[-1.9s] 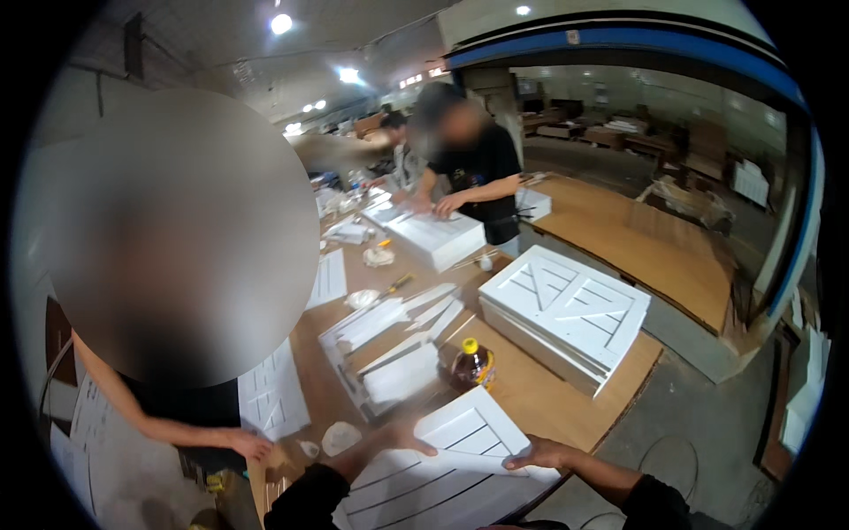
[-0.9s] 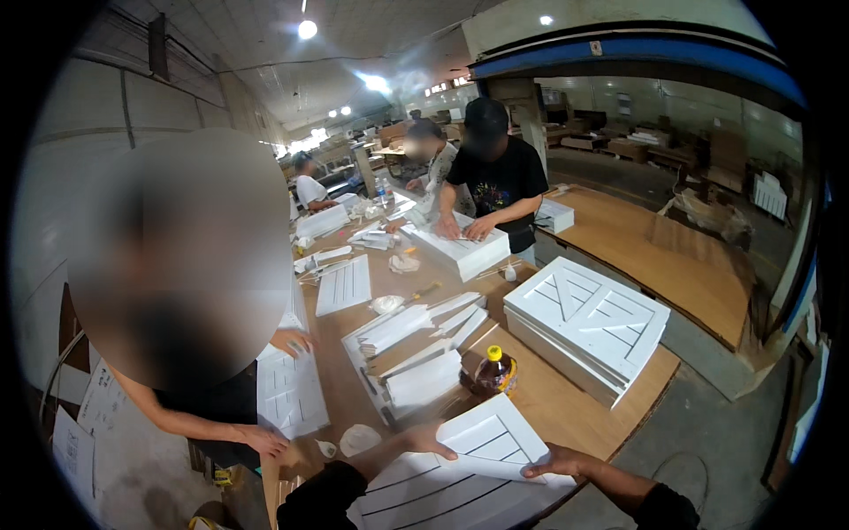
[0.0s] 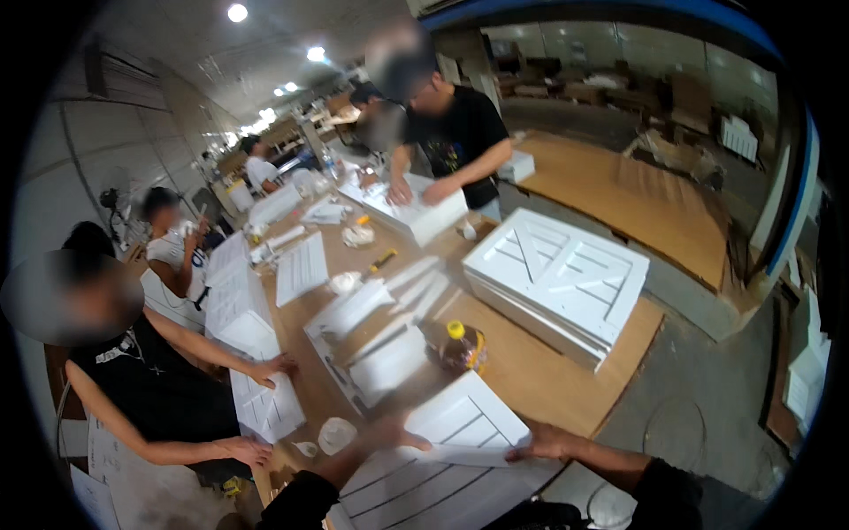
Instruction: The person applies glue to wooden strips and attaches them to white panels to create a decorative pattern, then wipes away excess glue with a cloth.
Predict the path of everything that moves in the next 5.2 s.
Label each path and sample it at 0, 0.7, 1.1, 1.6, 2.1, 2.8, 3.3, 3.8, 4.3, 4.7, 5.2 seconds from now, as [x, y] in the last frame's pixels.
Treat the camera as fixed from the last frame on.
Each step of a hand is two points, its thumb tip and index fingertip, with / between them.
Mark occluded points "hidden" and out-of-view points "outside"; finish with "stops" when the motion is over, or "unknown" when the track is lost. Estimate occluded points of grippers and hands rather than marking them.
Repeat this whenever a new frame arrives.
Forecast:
left hand: [425, 446]/[419, 414] [419, 480]/[398, 449] outside outside outside outside outside outside outside outside outside
right hand: [506, 457]/[509, 405] [516, 433]/[521, 397] [505, 459]/[507, 441] [514, 453]/[521, 437] [449, 446]/[451, 433] [483, 468]/[485, 462] [446, 514]/[441, 510] outside outside outside outside

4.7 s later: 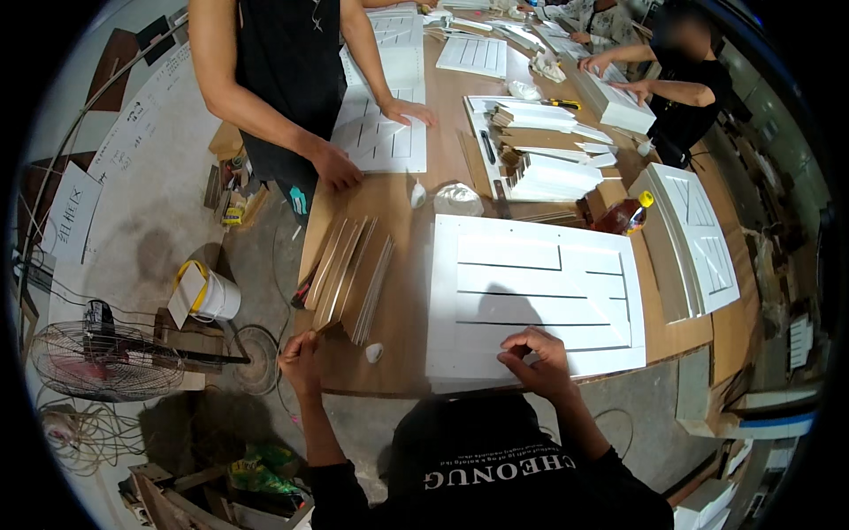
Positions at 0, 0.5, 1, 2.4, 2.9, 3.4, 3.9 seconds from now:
wooden strip with one white face: hidden hidden hidden [401, 295] [407, 288] [507, 292] [532, 331]
wooden strip with one white face: hidden hidden hidden [407, 296] [413, 288] [481, 301] [529, 336]
left hand: [310, 336]/[312, 334] [313, 335]/[303, 329] [321, 307]/[308, 294] [382, 368]/[378, 342] [387, 367]/[382, 339] [438, 356]/[422, 288] [526, 356]/[556, 308]
right hand: [502, 357]/[507, 349] [511, 361]/[516, 351] [512, 370]/[518, 362] [393, 328]/[384, 297] [409, 326]/[394, 293] [487, 319]/[494, 268] [522, 353]/[543, 302]

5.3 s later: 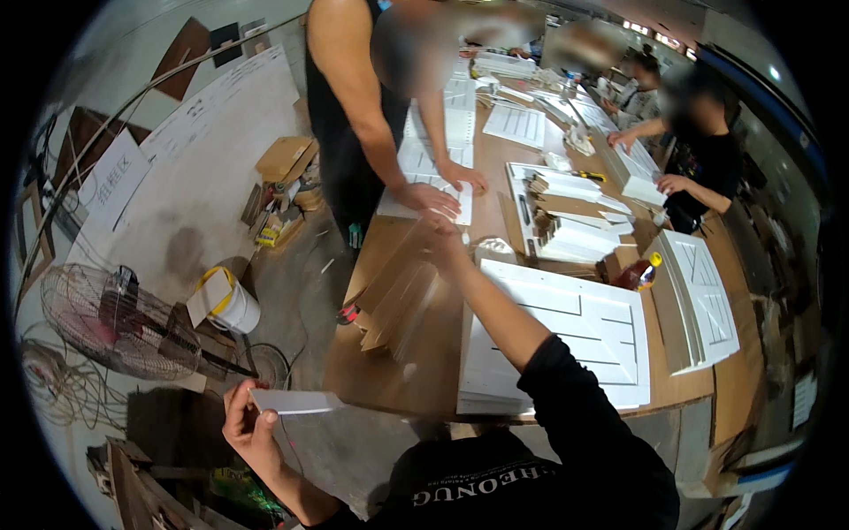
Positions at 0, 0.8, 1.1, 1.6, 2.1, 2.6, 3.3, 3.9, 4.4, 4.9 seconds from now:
wooden strip with one white face: [297, 401] [282, 426] [312, 380] [458, 297] [570, 328] [527, 354] [553, 347] [561, 340] [558, 340] [568, 325]
left hand: [273, 411]/[250, 383] [265, 432]/[245, 414] [282, 387]/[267, 356] [441, 311]/[426, 264] [495, 384]/[497, 376] [454, 381]/[451, 369] [544, 349]/[545, 335] [554, 340]/[558, 334] [552, 326]/[554, 321] [302, 385]/[299, 383]
right hand: [423, 236]/[420, 216] [404, 261]/[402, 248] [389, 290]/[376, 265] [483, 355]/[472, 327] [584, 336]/[557, 318] [549, 361]/[516, 356] [572, 366]/[538, 349] [576, 358]/[547, 342] [575, 358]/[544, 342] [573, 342]/[555, 321]

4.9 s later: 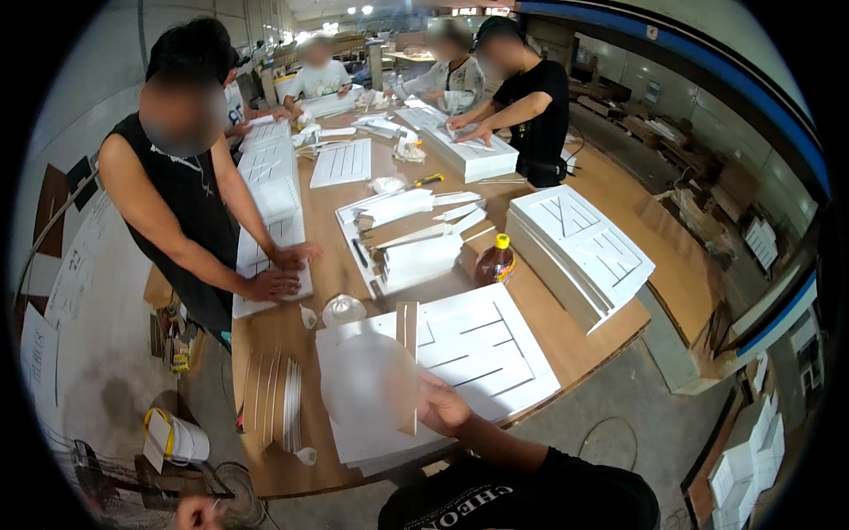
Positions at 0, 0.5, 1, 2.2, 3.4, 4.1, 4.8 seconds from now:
small white glue bottle: [306, 456] [306, 456] [306, 456] [308, 390] [303, 371] [293, 372] [287, 379]
wooden strip with one white face: [406, 367] [380, 383] [373, 409] [373, 391] [358, 399] [351, 401] [351, 402]
left hand: [217, 504]/[215, 503] [311, 529]/[305, 527] [318, 462]/[297, 465] [308, 403]/[303, 391] [293, 377]/[287, 372] [282, 378]/[278, 374] [276, 381]/[275, 381]
right hand: [416, 383]/[394, 367] [394, 392]/[367, 391] [385, 413]/[365, 414] [389, 397]/[370, 397] [370, 394]/[349, 401] [365, 393]/[343, 404] [363, 393]/[343, 405]

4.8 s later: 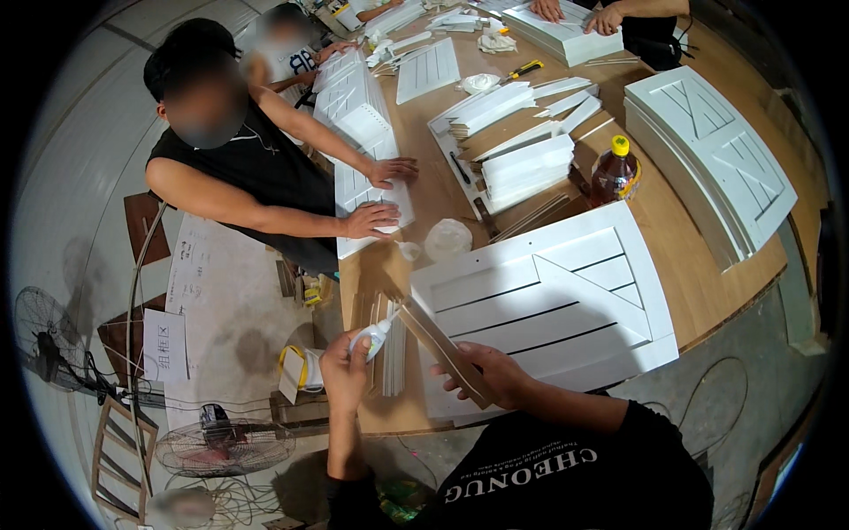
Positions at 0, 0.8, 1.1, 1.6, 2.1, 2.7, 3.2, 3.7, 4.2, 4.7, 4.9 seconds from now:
small white glue bottle: [373, 338] [373, 336] [387, 354] [404, 360] [441, 354] [479, 360] [507, 362] [500, 352] [485, 352] [476, 354] [473, 357]
wooden strip with one white face: [446, 354] [455, 340] [451, 335] [459, 345] [493, 346] [535, 342] [572, 343] [561, 334] [549, 327] [546, 330] [542, 331]
left hand: [366, 338]/[367, 335] [362, 342]/[368, 337] [379, 359]/[383, 349] [408, 382]/[405, 361] [433, 359]/[439, 346] [475, 367]/[482, 349] [511, 361]/[510, 343] [506, 354]/[505, 336] [490, 350]/[490, 335] [478, 356]/[479, 340] [476, 359]/[477, 343]
right hand: [457, 346]/[439, 355] [457, 346]/[441, 352] [457, 342]/[437, 347] [474, 357]/[450, 350] [499, 362]/[477, 359] [552, 355]/[521, 352] [597, 383]/[561, 352] [591, 351]/[554, 342] [576, 337]/[542, 338] [568, 347]/[541, 339] [565, 348]/[538, 341]

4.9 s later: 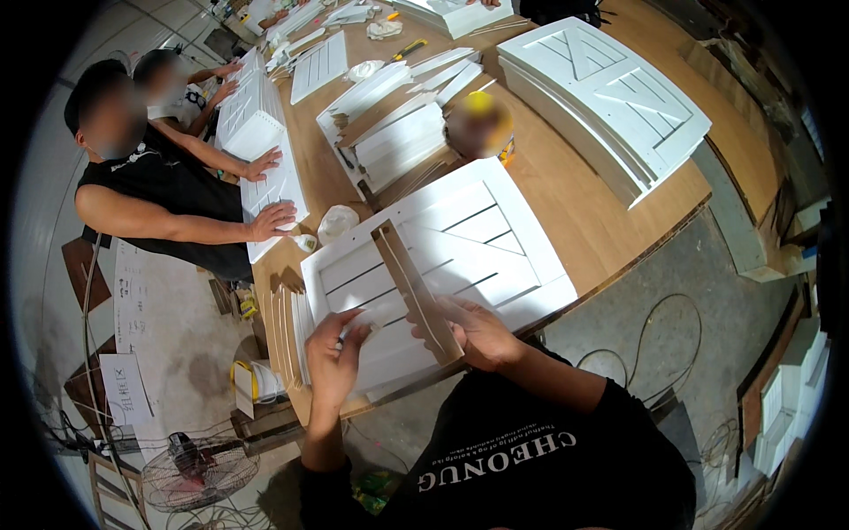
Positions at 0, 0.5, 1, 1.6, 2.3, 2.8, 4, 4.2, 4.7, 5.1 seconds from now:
small white glue bottle: [356, 329] [353, 331] [385, 356] [383, 353] [377, 360] [306, 398] [304, 412] stops
wooden strip with one white face: [415, 293] [413, 284] [432, 254] [443, 255] [434, 257] [384, 274] [368, 277] [367, 277] [375, 300] [383, 305]
left hand: [360, 330]/[359, 315] [354, 328]/[355, 315] [390, 361]/[387, 344] [383, 358]/[380, 342] [381, 361]/[377, 347] [320, 402]/[313, 393] [327, 417]/[318, 419] [306, 416]/[300, 416] [382, 364]/[415, 346] [375, 365]/[413, 349]
right hand: [440, 306]/[417, 304] [441, 311]/[414, 298] [446, 274]/[426, 270] [459, 270]/[435, 270] [452, 273]/[429, 269] [402, 282]/[379, 284] [390, 281]/[367, 293] [387, 284]/[362, 294] [399, 308]/[375, 326] [404, 316]/[379, 332]

